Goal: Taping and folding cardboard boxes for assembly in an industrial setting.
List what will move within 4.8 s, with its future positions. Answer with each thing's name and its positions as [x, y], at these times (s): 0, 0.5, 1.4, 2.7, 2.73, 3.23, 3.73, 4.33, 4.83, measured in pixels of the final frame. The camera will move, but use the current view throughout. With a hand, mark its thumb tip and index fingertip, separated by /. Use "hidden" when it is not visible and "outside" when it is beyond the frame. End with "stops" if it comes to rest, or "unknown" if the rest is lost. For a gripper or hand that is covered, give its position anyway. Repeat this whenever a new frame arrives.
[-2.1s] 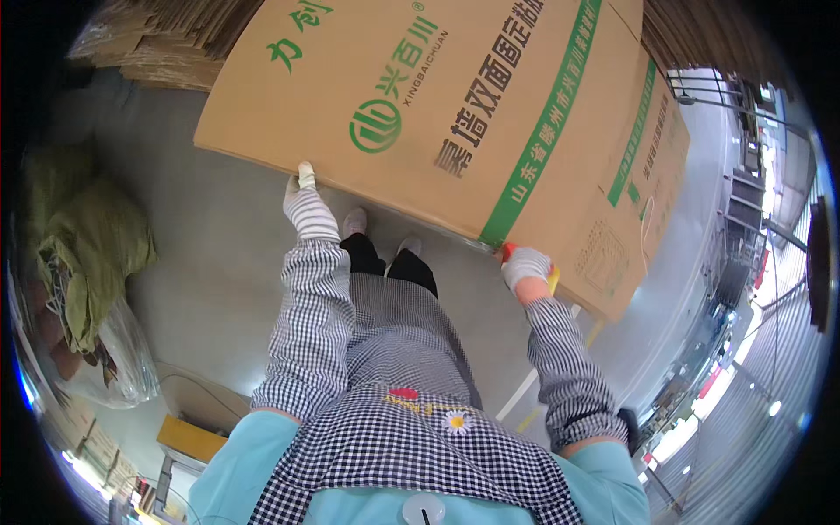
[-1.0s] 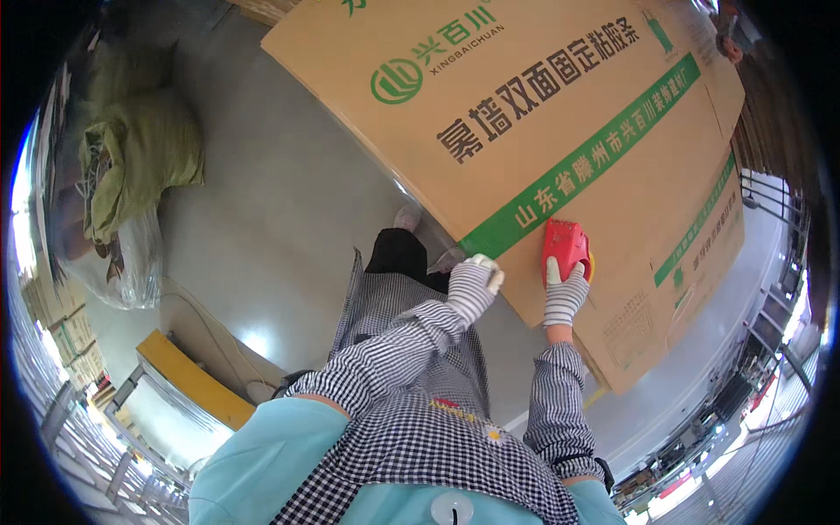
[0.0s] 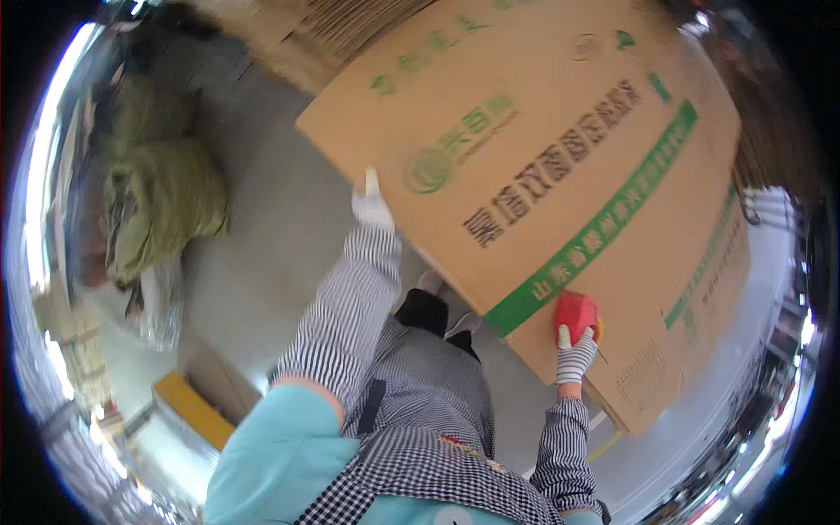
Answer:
red tape dispenser: [576, 316] [556, 394] [537, 484] [580, 498] [578, 496] [559, 469] [543, 463] [491, 516] [499, 507]
flattened printed cardboard box: [551, 177] [584, 153] [653, 236] [579, 400] [579, 398] [555, 395] [560, 383] [560, 282] [595, 451]
left hand: [369, 171]/[373, 168] [427, 249]/[439, 246] [471, 261]/[473, 250] [403, 502]/[405, 477] [404, 500]/[405, 475] [388, 478]/[390, 455] [378, 464]/[378, 436] [402, 363]/[408, 353] [371, 500]/[351, 504]
right hand: [562, 327]/[581, 330] [560, 400]/[558, 397] [543, 493]/[537, 480] [568, 498]/[572, 494] [567, 497]/[571, 493] [547, 472]/[545, 471] [531, 466]/[529, 465] [490, 516]/[492, 512] [501, 508]/[502, 502]

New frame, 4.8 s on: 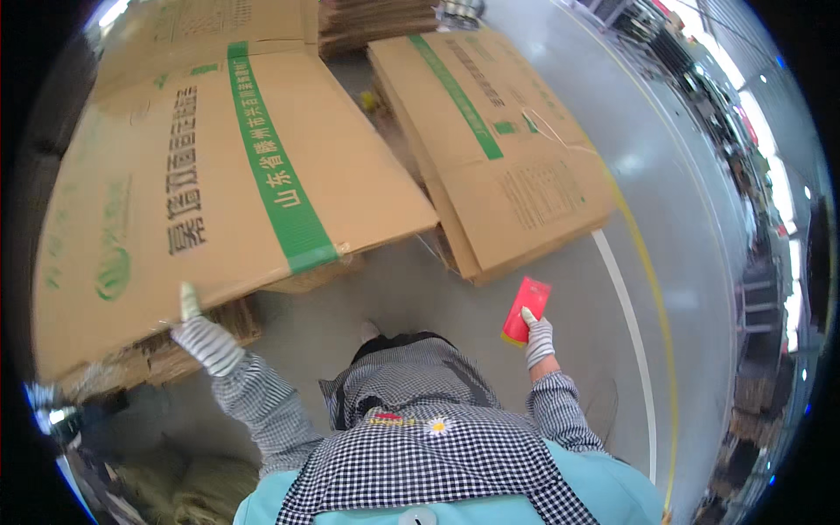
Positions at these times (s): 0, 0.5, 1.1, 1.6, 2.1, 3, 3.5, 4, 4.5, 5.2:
red tape dispenser: [526, 310] [534, 284] [576, 280] [462, 221] [310, 197] [285, 157] [307, 155] [353, 117] [385, 137] [316, 202]
flattened printed cardboard box: [217, 157] [399, 198] [252, 245] stops
flattened printed cardboard box: hidden [337, 73] [300, 177] [316, 196] [286, 180] stops
left hand: [171, 313]/[185, 343] [301, 283]/[266, 252] [361, 310]/[342, 288] [415, 264]/[405, 244] [221, 277]/[231, 277] [217, 190]/[224, 190] [216, 192]/[223, 193] [217, 186]/[227, 183] [283, 328]/[298, 326] [263, 204]/[293, 189]
right hand: [524, 307]/[525, 304] [538, 276]/[533, 274] [580, 272]/[577, 271] [469, 208]/[467, 207] [314, 178]/[317, 189] [280, 153]/[292, 152] [300, 152]/[314, 151] [350, 137]/[352, 134] [377, 131]/[390, 126] [318, 198]/[327, 193]

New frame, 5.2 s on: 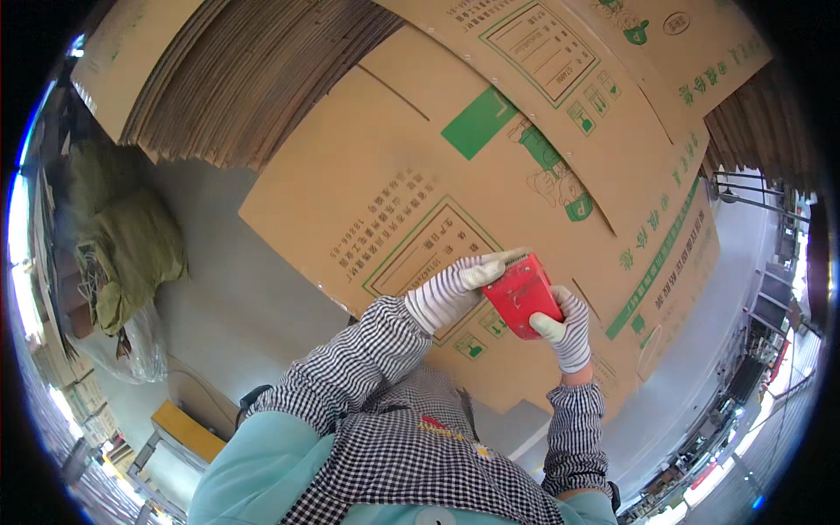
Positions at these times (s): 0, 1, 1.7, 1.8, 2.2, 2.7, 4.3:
red tape dispenser: [522, 295] [544, 244] [585, 306] [583, 347] [544, 429] [522, 393] [450, 428]
flattened printed cardboard box: [604, 59] [604, 59] [598, 70] [598, 86] [614, 241] [493, 244] hidden
left hand: [494, 253]/[529, 257] [420, 112]/[429, 118] [475, 82]/[479, 96] [496, 82]/[493, 94] [466, 200]/[467, 191] [339, 293]/[353, 293] unknown
right hand: [533, 313]/[538, 296] [550, 241]/[558, 249] [581, 306]/[594, 315] [583, 344]/[595, 355] [558, 434]/[552, 436] [517, 376]/[520, 376] [444, 423]/[451, 424]

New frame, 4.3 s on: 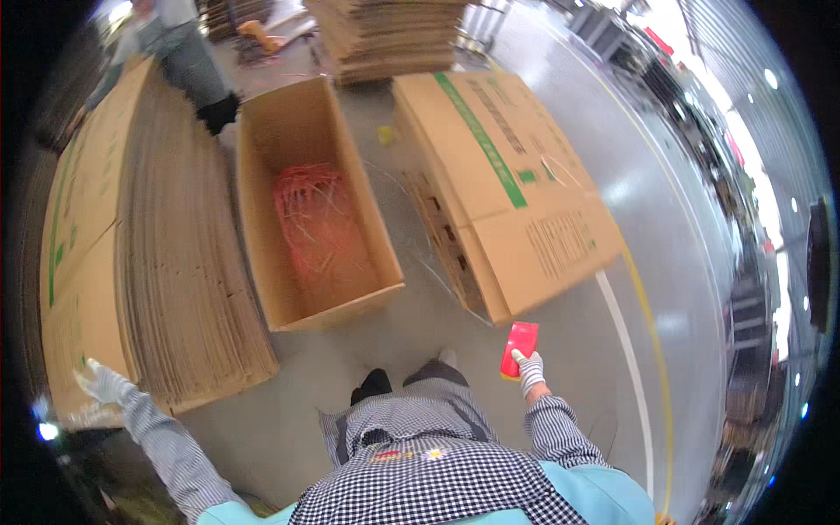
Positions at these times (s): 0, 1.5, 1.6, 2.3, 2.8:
red tape dispenser: [520, 350] hidden hidden hidden [593, 261]
flattened printed cardboard box: [85, 223] [614, 152] stops
flattened cardboard box with white streaks: [512, 177] [550, 210] [571, 214] [545, 164] hidden
left hand: [88, 360]/[80, 369] [536, 299]/[526, 302] [544, 302]/[533, 304] [534, 309]/[523, 309] [588, 295]/[579, 289]
right hand: [512, 352]/[518, 350] [576, 305]/[568, 302] [584, 300]/[576, 296] [605, 240]/[601, 234] [596, 273]/[593, 257]

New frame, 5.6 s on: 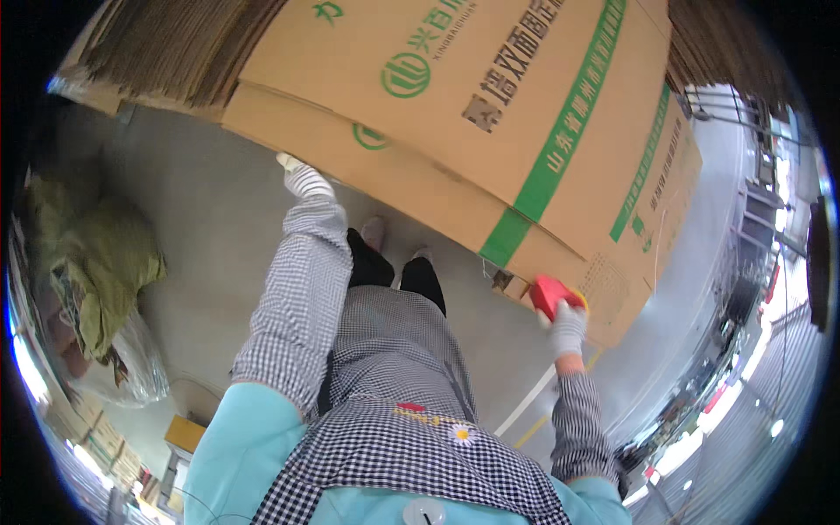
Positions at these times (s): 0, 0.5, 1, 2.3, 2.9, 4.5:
red tape dispenser: [555, 298] [553, 358] [574, 372] [416, 307] [488, 334] [529, 270]
flattened printed cardboard box: [499, 85] [499, 85] [557, 123] [448, 137] [454, 143] [479, 130]
left hand: [283, 153]/[298, 156] [314, 128]/[302, 139] [504, 226]/[500, 225] [305, 226]/[308, 219] [278, 195]/[278, 200] [448, 270]/[438, 257]
right hand: [541, 314]/[560, 310] [547, 361]/[563, 362] [578, 374]/[575, 372] [416, 322]/[439, 310] [483, 342]/[504, 337] [534, 286]/[542, 280]

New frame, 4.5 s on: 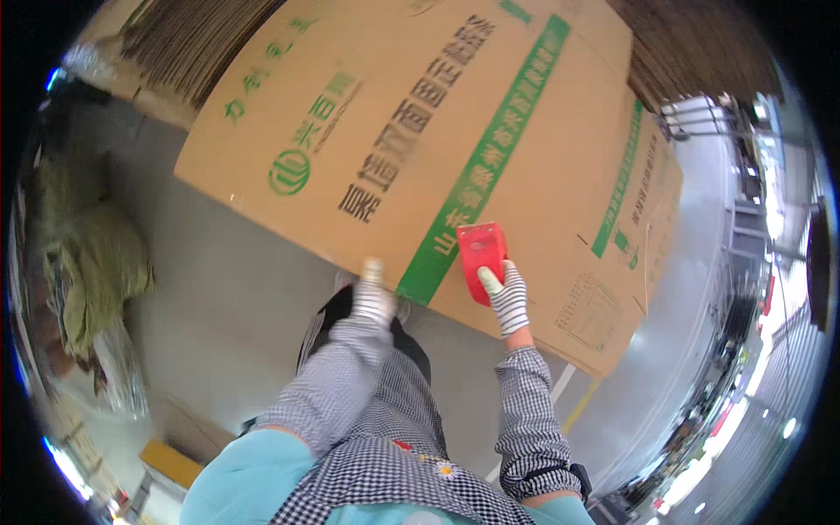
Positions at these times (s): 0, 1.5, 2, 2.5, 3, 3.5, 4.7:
red tape dispenser: [482, 260] [563, 485] [521, 466] [503, 448] [497, 443] [477, 511] [550, 501]
flattened cardboard box with white streaks: [370, 189] [370, 189] [370, 189] [370, 189] [370, 189] hidden [465, 196]
flattened printed cardboard box: [420, 131] [459, 287] [406, 346] [406, 317] [369, 295] [398, 252] outside
left hand: [401, 274]/[392, 264] [290, 408]/[307, 382] [305, 462]/[314, 444] [305, 455]/[306, 434] [306, 451]/[305, 433] [316, 400]/[318, 386] outside
right hand: [489, 274]/[499, 270] [549, 496]/[561, 481] [506, 474]/[524, 466] [485, 456]/[509, 449] [476, 458]/[508, 448] [463, 519]/[484, 509] [549, 504]/[553, 493]

